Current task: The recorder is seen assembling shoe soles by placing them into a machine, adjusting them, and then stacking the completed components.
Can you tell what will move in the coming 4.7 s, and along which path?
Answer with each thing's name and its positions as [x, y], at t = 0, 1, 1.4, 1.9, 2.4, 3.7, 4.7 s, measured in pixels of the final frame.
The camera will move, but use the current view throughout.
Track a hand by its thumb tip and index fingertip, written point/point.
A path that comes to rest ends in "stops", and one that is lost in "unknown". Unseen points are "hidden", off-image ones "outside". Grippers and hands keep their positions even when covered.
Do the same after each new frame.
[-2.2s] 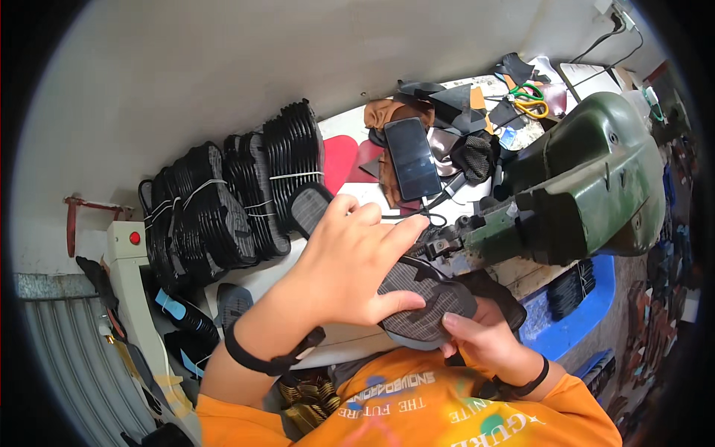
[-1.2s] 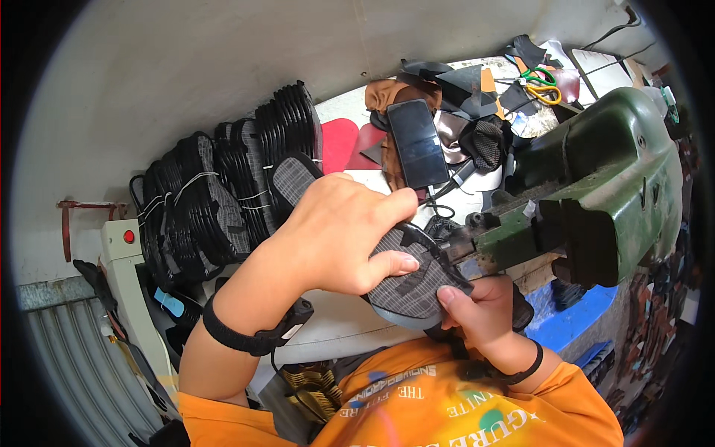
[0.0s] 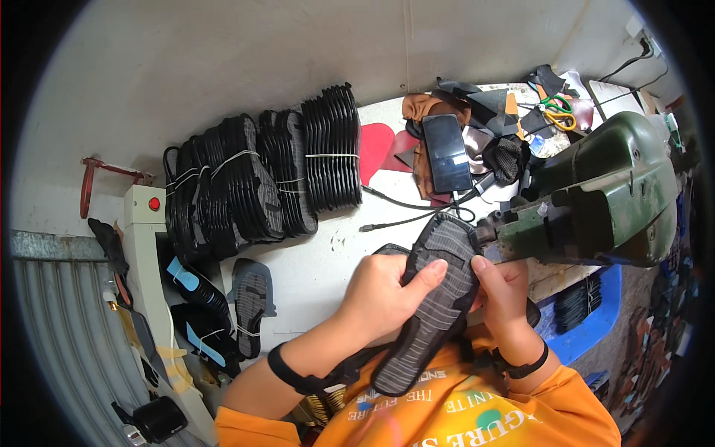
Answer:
black shoe sole with gray patterned underside: [430, 299] [380, 375] [393, 333] [338, 387] [368, 357] [313, 364] [327, 352]
stack of black shoe soles: [531, 313] [531, 313] [531, 313] [477, 283] [489, 288] [464, 285] [464, 286]
left hand: [443, 268]/[423, 286] [404, 308]/[418, 313] [379, 358]/[379, 350] outside [347, 378]/[347, 365] [318, 358]/[323, 328] [322, 351]/[324, 323]
right hand: [472, 259]/[474, 296] [451, 337]/[451, 333] [440, 327]/[453, 292] [498, 301]/[515, 274] [443, 339]/[451, 314] [459, 318]/[493, 269] [451, 323]/[492, 277]

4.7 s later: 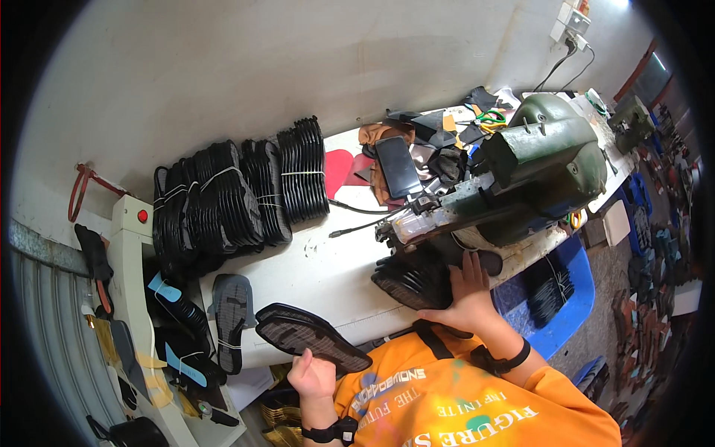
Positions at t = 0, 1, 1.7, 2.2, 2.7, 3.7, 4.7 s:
black shoe sole with gray patterned underside: [311, 336] [322, 327] [321, 327] [320, 356] [309, 332] hidden hidden
stack of black shoe soles: [430, 277] [436, 275] [428, 295] [381, 303] [335, 300] [350, 301] [350, 305]
left hand: [305, 352]/[305, 326] [313, 344]/[312, 320] [310, 344]/[311, 321] [314, 358]/[313, 353] [353, 329]/[352, 313] [306, 303]/[300, 268] [303, 323]/[289, 284]
right hand: [425, 312]/[455, 266] [442, 291]/[448, 251] [434, 321]/[441, 279] [396, 330]/[391, 288] [364, 347]/[335, 288] [402, 333]/[395, 276] [393, 321]/[393, 261]

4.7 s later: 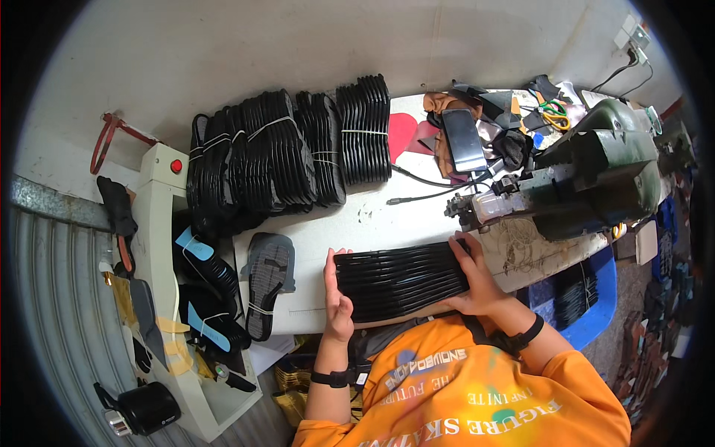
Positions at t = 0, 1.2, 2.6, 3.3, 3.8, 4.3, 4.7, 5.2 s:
stack of black shoe soles: [402, 280] [388, 302] [376, 333] [344, 319] [386, 306] [367, 337] [376, 328] [350, 302]
white rubber band: hidden hidden [537, 254] [441, 314] [430, 322] [418, 331] [412, 322] [375, 307]
left hand: [353, 295]/[338, 250] [324, 370]/[296, 278] [372, 322]/[413, 305] [327, 377]/[355, 292] [385, 342]/[385, 299] [377, 334]/[418, 306] [378, 328]/[423, 294] [372, 344]/[374, 296]
right hand: [440, 301]/[452, 239] [424, 335]/[424, 262] [544, 237]/[541, 229] [477, 334]/[478, 336] [513, 373]/[521, 341] [479, 306]/[507, 309] [470, 252]/[493, 280] [464, 319]/[446, 299]

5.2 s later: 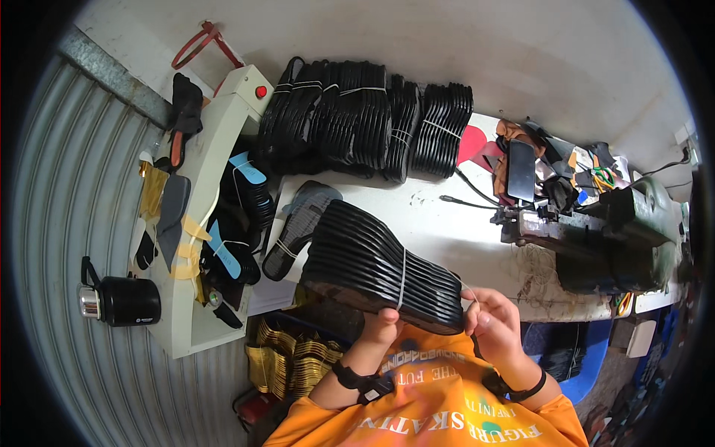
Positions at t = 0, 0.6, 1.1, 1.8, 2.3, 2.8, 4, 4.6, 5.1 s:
stack of black shoe soles: [380, 268] [347, 265] [391, 267] [451, 300] [453, 287] [441, 285] [257, 345] [222, 298] [220, 300]
bundle of soles with gray fabric edges: [297, 227] [297, 227] [297, 227] [297, 227] [297, 227] [312, 221] [397, 252] stops
white rubber band: [403, 279] [400, 281] [440, 299] [444, 321] [446, 298] [444, 290] [270, 352] hidden hidden
left hand: [387, 313]/[401, 273] [389, 302]/[359, 271] [398, 334]/[420, 292] [411, 299]/[422, 292] [428, 307]/[429, 281] [316, 254]/[287, 228] [267, 364]/[265, 340] [208, 287]/[198, 286] [216, 305]/[198, 305]
right hand: [478, 316]/[466, 295] [454, 314]/[452, 298] [473, 338]/[475, 320] [479, 279]/[455, 267] [469, 265]/[459, 259] [469, 261]/[446, 270] [467, 297]/[446, 278] [469, 307]/[450, 289] [467, 300]/[449, 286]

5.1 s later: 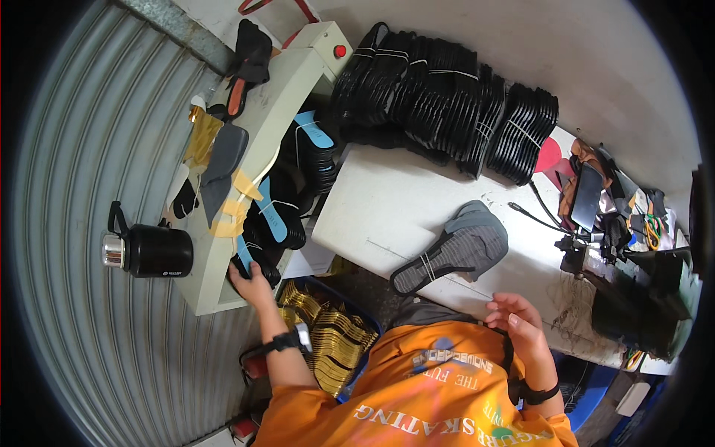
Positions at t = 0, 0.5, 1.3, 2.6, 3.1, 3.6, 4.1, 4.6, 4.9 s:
bundle of soles with gray fabric edges: [456, 249] [460, 247] [500, 276] [398, 221] stops
single sole with gray fabric edge: hidden hidden hidden [446, 245] [546, 328] [534, 332] [541, 331] [526, 319] [531, 324]
white rubber band: [428, 267] [427, 269] [493, 341] hidden hidden hidden hidden hidden hidden
left hand: [250, 263]/[231, 260] [435, 279]/[420, 245] [495, 318]/[515, 304] [428, 275]/[412, 254] [531, 341]/[534, 323] [504, 316]/[533, 306] [515, 329]/[532, 309] [514, 306]/[531, 315] [528, 325]/[538, 326]
right hand: [512, 317]/[497, 297] [516, 325]/[505, 306] [496, 347]/[506, 338] [545, 320]/[547, 313] [558, 329]/[552, 296] [550, 334]/[548, 310] [542, 334]/[554, 308] [548, 347]/[551, 297] [550, 318]/[523, 306]

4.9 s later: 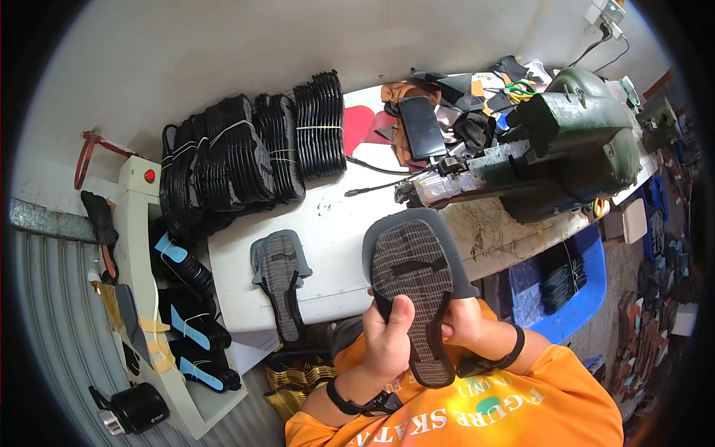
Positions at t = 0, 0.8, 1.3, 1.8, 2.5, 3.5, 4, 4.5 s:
single sole with gray fabric edge: [417, 288] [422, 255] [415, 211] [416, 198] [395, 191] [388, 209] [434, 240] [439, 218]
left hand: [401, 298]/[428, 285] [389, 269]/[399, 251] [436, 212]/[445, 129] [440, 210]/[454, 131] [416, 186]/[412, 163] [396, 196]/[373, 198] [429, 219]/[426, 236] [420, 192]/[421, 213]
right hand: [437, 268]/[402, 276] [426, 282]/[415, 263] [457, 245]/[446, 244] [452, 257]/[440, 261] [438, 221]/[440, 239] [442, 205]/[445, 234] [448, 220]/[459, 246] [449, 198]/[458, 232]

